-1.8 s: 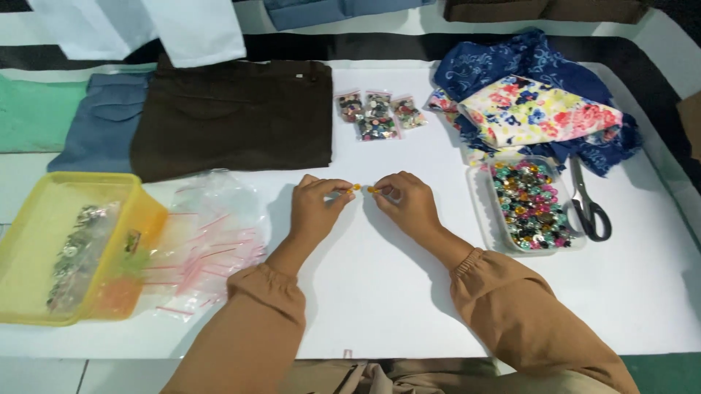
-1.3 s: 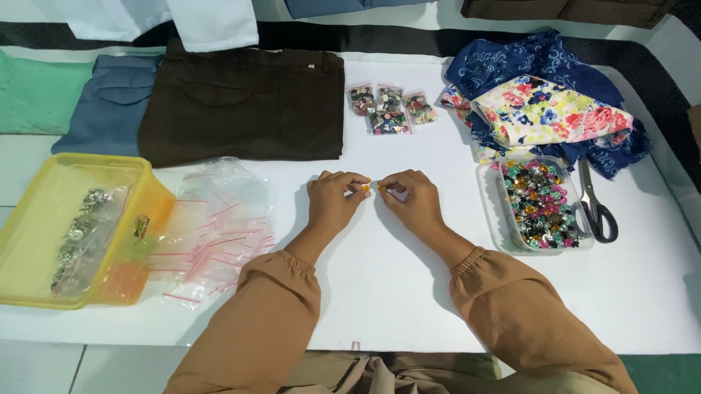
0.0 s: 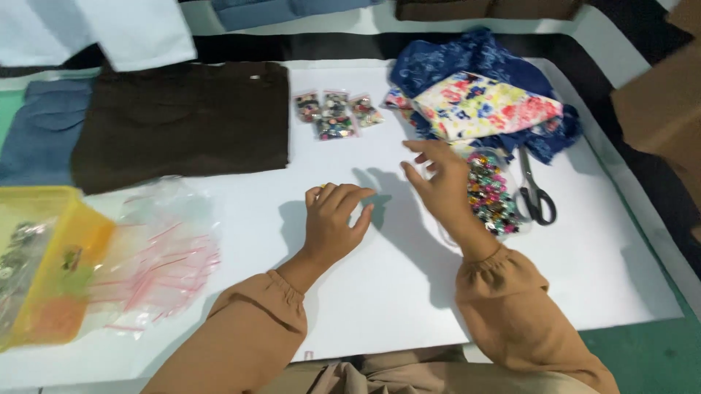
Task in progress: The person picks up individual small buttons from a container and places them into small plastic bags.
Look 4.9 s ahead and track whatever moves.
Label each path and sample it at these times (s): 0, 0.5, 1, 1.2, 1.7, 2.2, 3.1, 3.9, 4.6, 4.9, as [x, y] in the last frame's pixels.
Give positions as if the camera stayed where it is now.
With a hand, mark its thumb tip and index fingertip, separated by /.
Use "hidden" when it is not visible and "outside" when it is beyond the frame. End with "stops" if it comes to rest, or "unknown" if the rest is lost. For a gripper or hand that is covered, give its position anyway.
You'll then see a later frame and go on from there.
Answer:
amber button: hidden hidden hidden hidden hidden hidden [345, 192] [315, 199] hidden hidden
left hand: [371, 205]/[374, 193] [472, 176]/[480, 168] [457, 173]/[462, 171] [458, 177]/[460, 179] [469, 204]/[467, 196] [471, 202]/[471, 196] [342, 198]/[340, 191] [310, 206]/[310, 199] [311, 200]/[312, 185] [332, 202]/[337, 192]
right hand: [404, 165]/[405, 145] [505, 167]/[501, 153] [482, 174]/[473, 167] [478, 179]/[474, 178] [480, 197]/[480, 188] [479, 200]/[478, 188] [421, 174]/[420, 167] [331, 202]/[328, 194] [336, 199]/[328, 183] [362, 196]/[355, 184]

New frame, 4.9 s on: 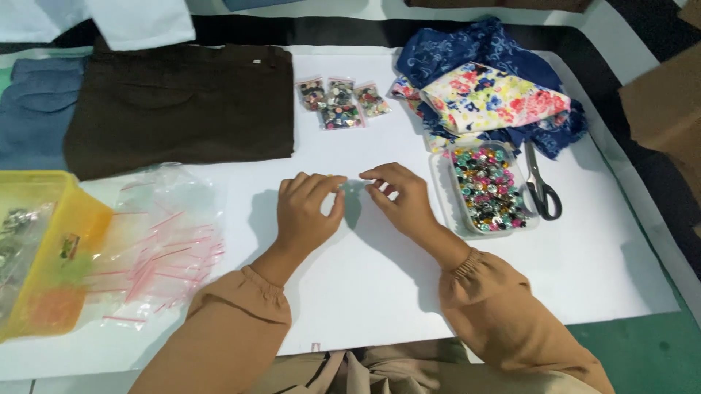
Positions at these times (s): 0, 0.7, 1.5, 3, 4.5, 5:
left hand: [339, 192]/[345, 182] [472, 173]/[475, 170] [468, 177]/[469, 172] [321, 205]/[320, 199] [147, 263]/[139, 249] [165, 261]/[162, 246]
right hand: [369, 186]/[362, 174] [491, 179]/[483, 171] [495, 187]/[493, 175] [345, 195]/[339, 187] [234, 243]/[213, 249] [187, 250]/[174, 248]

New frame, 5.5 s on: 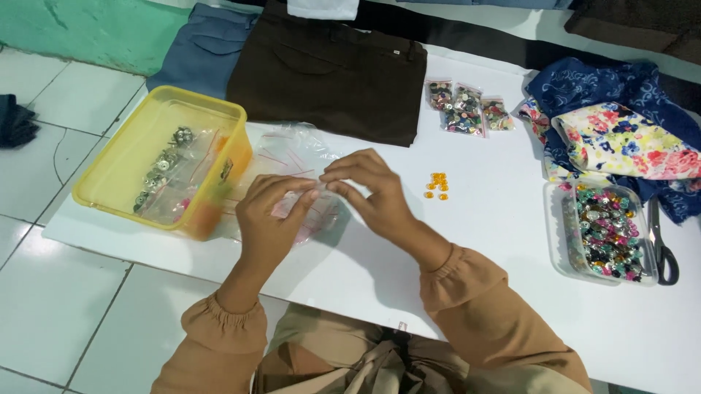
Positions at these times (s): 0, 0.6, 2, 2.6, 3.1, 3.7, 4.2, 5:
small clear zip bag: [315, 195] [426, 147] [414, 157] [413, 159] stops
amber button: [444, 187] [444, 187] [444, 187] [444, 187] [444, 187] [444, 187] [445, 175] [448, 152]
left hand: [317, 190]/[316, 184] [418, 147]/[413, 150] [429, 169]/[418, 143] [432, 169]/[418, 143] [433, 170]/[420, 144] [439, 177]/[424, 147] stops
right hand: [327, 184]/[321, 178] [443, 135]/[447, 119] [449, 182]/[444, 179] [438, 195]/[433, 185] [445, 162]/[444, 150] [451, 162]/[448, 150] [442, 187]/[438, 176] [452, 160]/[451, 146]

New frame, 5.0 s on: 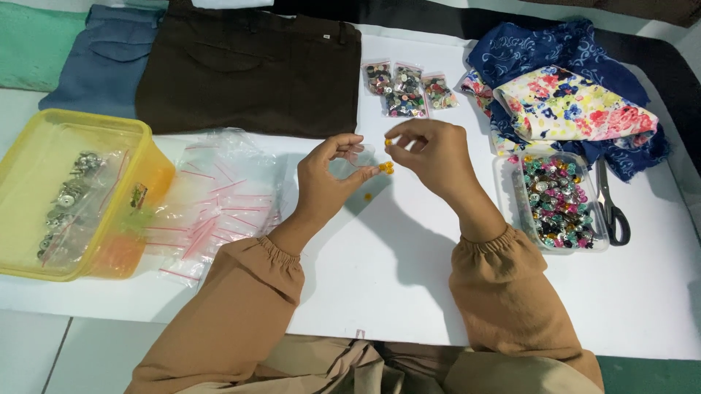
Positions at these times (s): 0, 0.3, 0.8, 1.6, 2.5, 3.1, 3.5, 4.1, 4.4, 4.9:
small clear zip bag: [354, 160] [353, 162] [353, 161] [354, 161] [355, 162] [355, 161] [356, 162] [361, 162] [364, 170] [369, 185]
amber button: [368, 196] [368, 196] [368, 196] [368, 196] [368, 196] [377, 163] [383, 142] hidden hidden hidden
amber button: [388, 142] [362, 149] hidden hidden hidden hidden hidden hidden hidden hidden
amber button: [389, 164] [389, 164] [388, 164] [389, 132] hidden hidden hidden hidden hidden hidden
left hand: [378, 171]/[362, 142] [382, 173]/[363, 142] [379, 170]/[361, 142] [380, 172]/[362, 142] [380, 170]/[362, 141] [380, 170]/[362, 141] [381, 172]/[363, 139] [383, 172]/[365, 136] [368, 161]/[364, 127] [375, 164]/[381, 137]
right hand: [392, 150]/[390, 136] [369, 151]/[370, 133] [391, 169]/[392, 155] [389, 141]/[390, 126] [384, 170]/[379, 163] [377, 194]/[377, 185] [380, 149]/[384, 138] [389, 139]/[368, 137] [378, 165]/[372, 158] [370, 157]/[371, 148]

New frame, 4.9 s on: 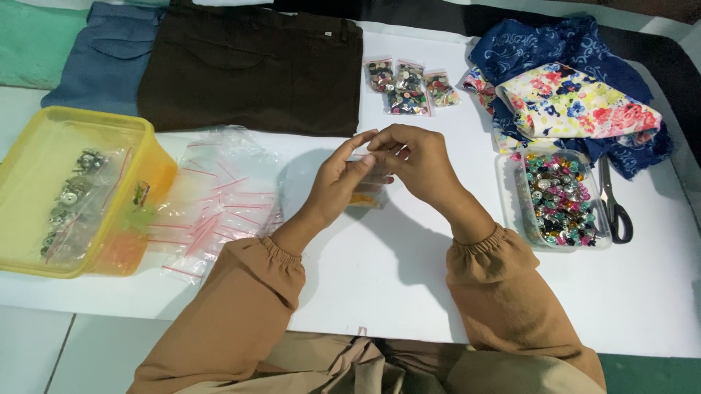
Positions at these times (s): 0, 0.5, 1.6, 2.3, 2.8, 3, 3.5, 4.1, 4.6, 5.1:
small clear zip bag: [369, 184] [316, 206] [36, 127] [133, 177] hidden hidden hidden hidden hidden hidden
left hand: [374, 163]/[381, 136] [322, 238]/[319, 208] [22, 150]/outside [106, 189]/[108, 191] [98, 163]/[93, 138] [243, 185]/[241, 162] [492, 198]/[499, 182] [534, 171]/[539, 164] [532, 174]/[543, 163] [543, 172]/[554, 162]
right hand: [370, 157]/[371, 147] [327, 186]/[324, 162] [78, 143]/[58, 116] [157, 160]/[159, 162] [208, 174]/[199, 168] [304, 190]/[294, 183] [548, 170]/[541, 157] [555, 172]/[553, 154] [543, 178]/[543, 167] [559, 166]/[559, 159]

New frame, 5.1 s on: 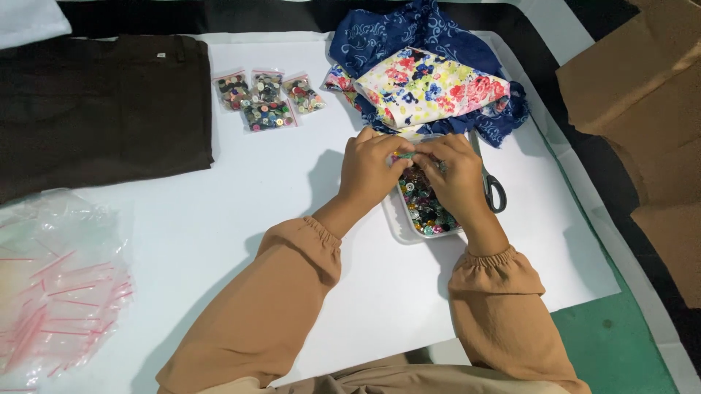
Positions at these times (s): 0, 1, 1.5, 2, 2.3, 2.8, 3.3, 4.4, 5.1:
teal button: [399, 154] [257, 210] stops
teal button: [410, 155] [264, 207] [272, 207] stops
teal button: hidden hidden hidden hidden hidden hidden [414, 153] [276, 215] [277, 214]
left hand: [405, 161]/[410, 150] [259, 215]/[257, 205] [271, 221]/[262, 191] [378, 189]/[378, 177] [395, 178]/[391, 171] [395, 176]/[392, 170] [399, 178]/[396, 170] [258, 224]/[254, 228] [261, 222]/[255, 221]
right hand: [415, 154]/[412, 147] [277, 204]/[266, 201] [288, 199]/[278, 191] [405, 164]/[400, 157] [404, 170]/[402, 157] [407, 169]/[407, 155] [414, 159]/[421, 148] [283, 218]/[277, 209] [287, 219]/[274, 199]

